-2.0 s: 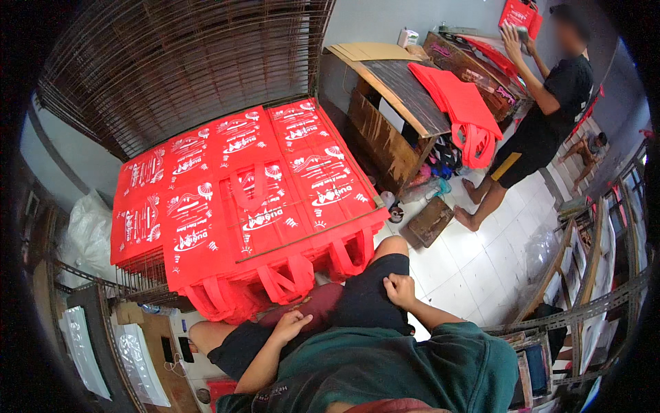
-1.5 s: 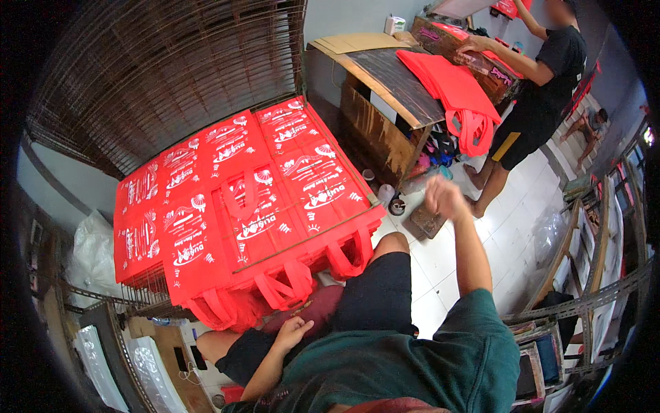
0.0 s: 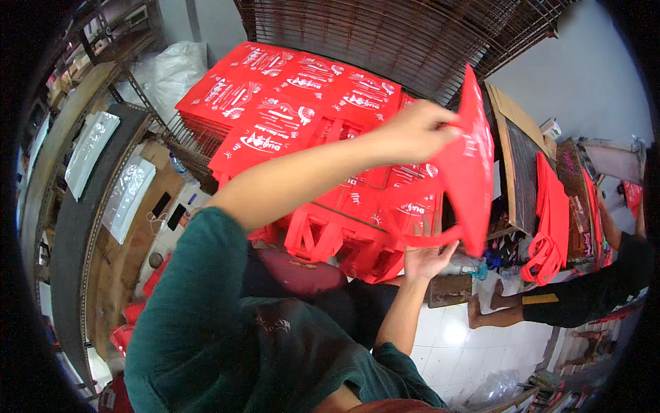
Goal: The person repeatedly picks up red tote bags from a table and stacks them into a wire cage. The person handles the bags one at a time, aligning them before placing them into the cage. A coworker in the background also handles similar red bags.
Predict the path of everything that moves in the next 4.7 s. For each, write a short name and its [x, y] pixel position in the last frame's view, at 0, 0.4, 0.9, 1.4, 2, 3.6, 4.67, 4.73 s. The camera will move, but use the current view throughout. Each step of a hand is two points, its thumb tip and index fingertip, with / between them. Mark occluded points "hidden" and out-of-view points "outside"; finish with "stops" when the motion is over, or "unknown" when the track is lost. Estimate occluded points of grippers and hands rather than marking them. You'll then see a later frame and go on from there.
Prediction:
red printed tote bag: [469, 160] [343, 164] [342, 155] stops
left hand: [455, 137]/[454, 136] [299, 176]/[298, 171] [291, 187]/[290, 178] [286, 187]/[286, 178] [275, 208]/[271, 196] [303, 288]/[297, 278] [289, 287]/[279, 280] [286, 288]/[276, 282]
right hand: [451, 234]/[443, 216] [373, 222]/[372, 217] [370, 225]/[374, 213] [368, 225]/[379, 214] [393, 242]/[408, 233] [383, 275]/[389, 263] [523, 251]/[524, 246] [529, 248]/[528, 244]

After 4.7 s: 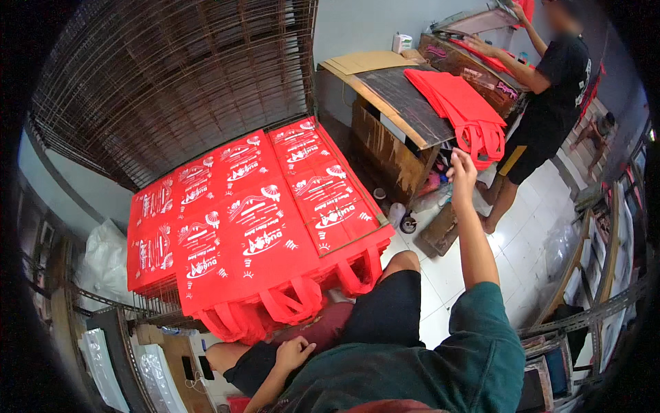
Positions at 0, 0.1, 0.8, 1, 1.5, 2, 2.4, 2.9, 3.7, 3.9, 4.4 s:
red printed tote bag: [483, 57] [483, 57] [441, 85] [431, 89] [384, 128] [321, 147] [291, 123] [293, 128] [297, 142] stops
left hand: [317, 343]/[306, 344] [315, 346]/[305, 347] [317, 338]/[309, 340] [334, 324]/[326, 324] [395, 125]/[398, 117] [305, 103]/[310, 92] [264, 87]/[267, 82] [286, 163]/[281, 150] [285, 176]/[276, 170] [286, 175]/[277, 168] [285, 166]/[268, 153]
right hand: [455, 155]/[453, 151] [457, 148]/[455, 145] [477, 99]/[458, 106] [454, 104]/[445, 102] [417, 135]/[400, 127] [413, 176]/[392, 164] [373, 81]/[362, 79] [355, 141]/[354, 134] [344, 150]/[341, 146] [343, 150]/[342, 145] [354, 151]/[357, 143]

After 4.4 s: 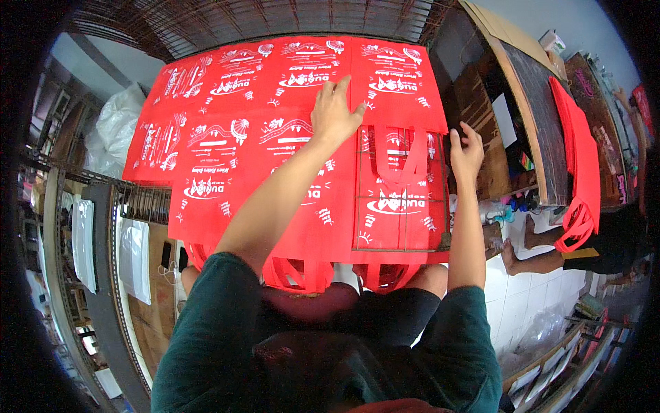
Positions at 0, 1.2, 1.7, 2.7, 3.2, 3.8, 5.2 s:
red printed tote bag: hidden hidden [640, 152] [573, 132] [542, 203] [399, 210] [401, 191]
left hand: [361, 108]/[344, 80] [318, 310]/[310, 309] [315, 305]/[308, 306] [354, 327]/[344, 320] [519, 195]/[524, 183] [358, 228]/[357, 201] [357, 221]/[347, 197]
right hand: [455, 134]/[463, 126] [422, 294]/[428, 288] [427, 292]/[434, 285] [582, 171]/[577, 159] [525, 246]/[514, 208] [393, 264]/[373, 266] [399, 299]/[390, 296]

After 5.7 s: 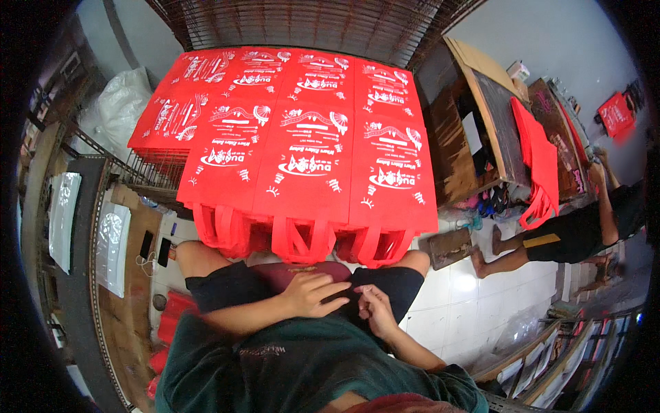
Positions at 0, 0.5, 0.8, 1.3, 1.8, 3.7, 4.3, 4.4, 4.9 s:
hinged wire rack shelf: hidden outside outside [305, 82] [284, 121] stops
red printed tote bag: hidden hidden hidden hidden hidden [549, 132] [495, 189] [459, 192] [266, 139]
left hand: [344, 296]/[345, 281] [318, 299]/[307, 298] [309, 295]/[306, 298] [308, 294]/[303, 295] [317, 292]/[299, 294] [345, 285]/[330, 277] [414, 93]/[413, 65] [403, 82]/[414, 78] [222, 14]/[249, 16]
right hand: [367, 286]/[359, 288] outside outside [375, 72]/[389, 75] [332, 215]/[345, 201] [559, 128]/[557, 123] [562, 122]/[546, 70] [541, 104]/[533, 47] [359, 236]/[315, 243]

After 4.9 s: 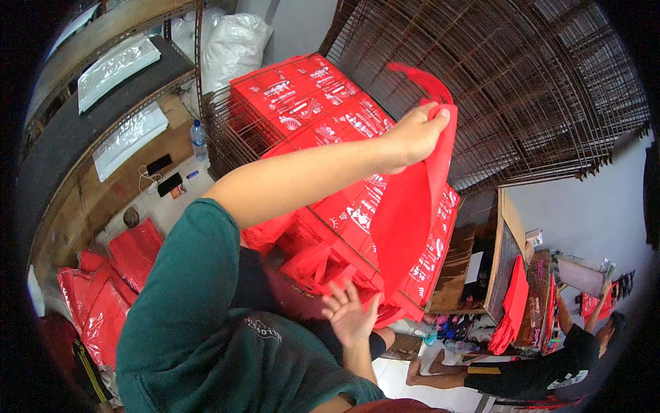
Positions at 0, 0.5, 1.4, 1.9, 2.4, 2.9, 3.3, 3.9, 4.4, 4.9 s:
red printed tote bag: [412, 201] [355, 77] [323, 75] [327, 75] stops
red printed tote bag: hidden hidden hidden hidden hidden hidden hidden hidden [556, 315] [521, 296]
left hand: [446, 110]/[452, 123] [351, 15]/[360, 25] [226, 220]/[219, 213] [223, 221]/[217, 215] [222, 218]/[216, 213] [222, 217]/[218, 215] [236, 233]/[225, 213] [231, 224]/[219, 207] [237, 233]/[228, 225] [245, 248]/[240, 229]
right hand: [383, 293]/[348, 280] [385, 162]/[388, 150] [344, 103]/[356, 100] [351, 104]/[364, 102] [366, 106]/[376, 106] [425, 230]/[430, 221] [457, 292]/[464, 297] [467, 296]/[488, 295] [494, 300]/[499, 304] [518, 328]/[512, 316]

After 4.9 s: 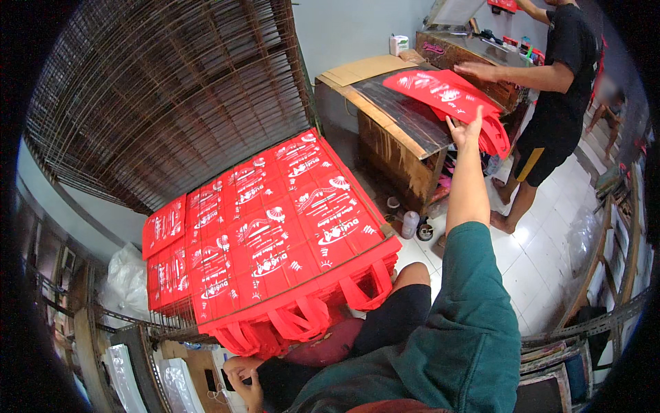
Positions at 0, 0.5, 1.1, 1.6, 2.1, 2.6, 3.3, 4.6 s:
red printed tote bag: [438, 93] [397, 92] [252, 286] [145, 308] [118, 274] [145, 272] [162, 277] [156, 279]
left hand: [253, 372]/[239, 368] [288, 309]/[275, 297] [201, 279]/[197, 258] [110, 281]/[112, 272] [89, 253]/[90, 249] [127, 288]/[123, 285] [146, 298]/[146, 296] [287, 365]/[287, 362]
right hand: [481, 107]/[465, 107] [424, 77]/[425, 72] [237, 225]/[222, 210] [278, 301]/[270, 316] [200, 279]/[195, 264] [190, 273]/[185, 260] [196, 278]/[194, 265] [344, 234]/[351, 214]

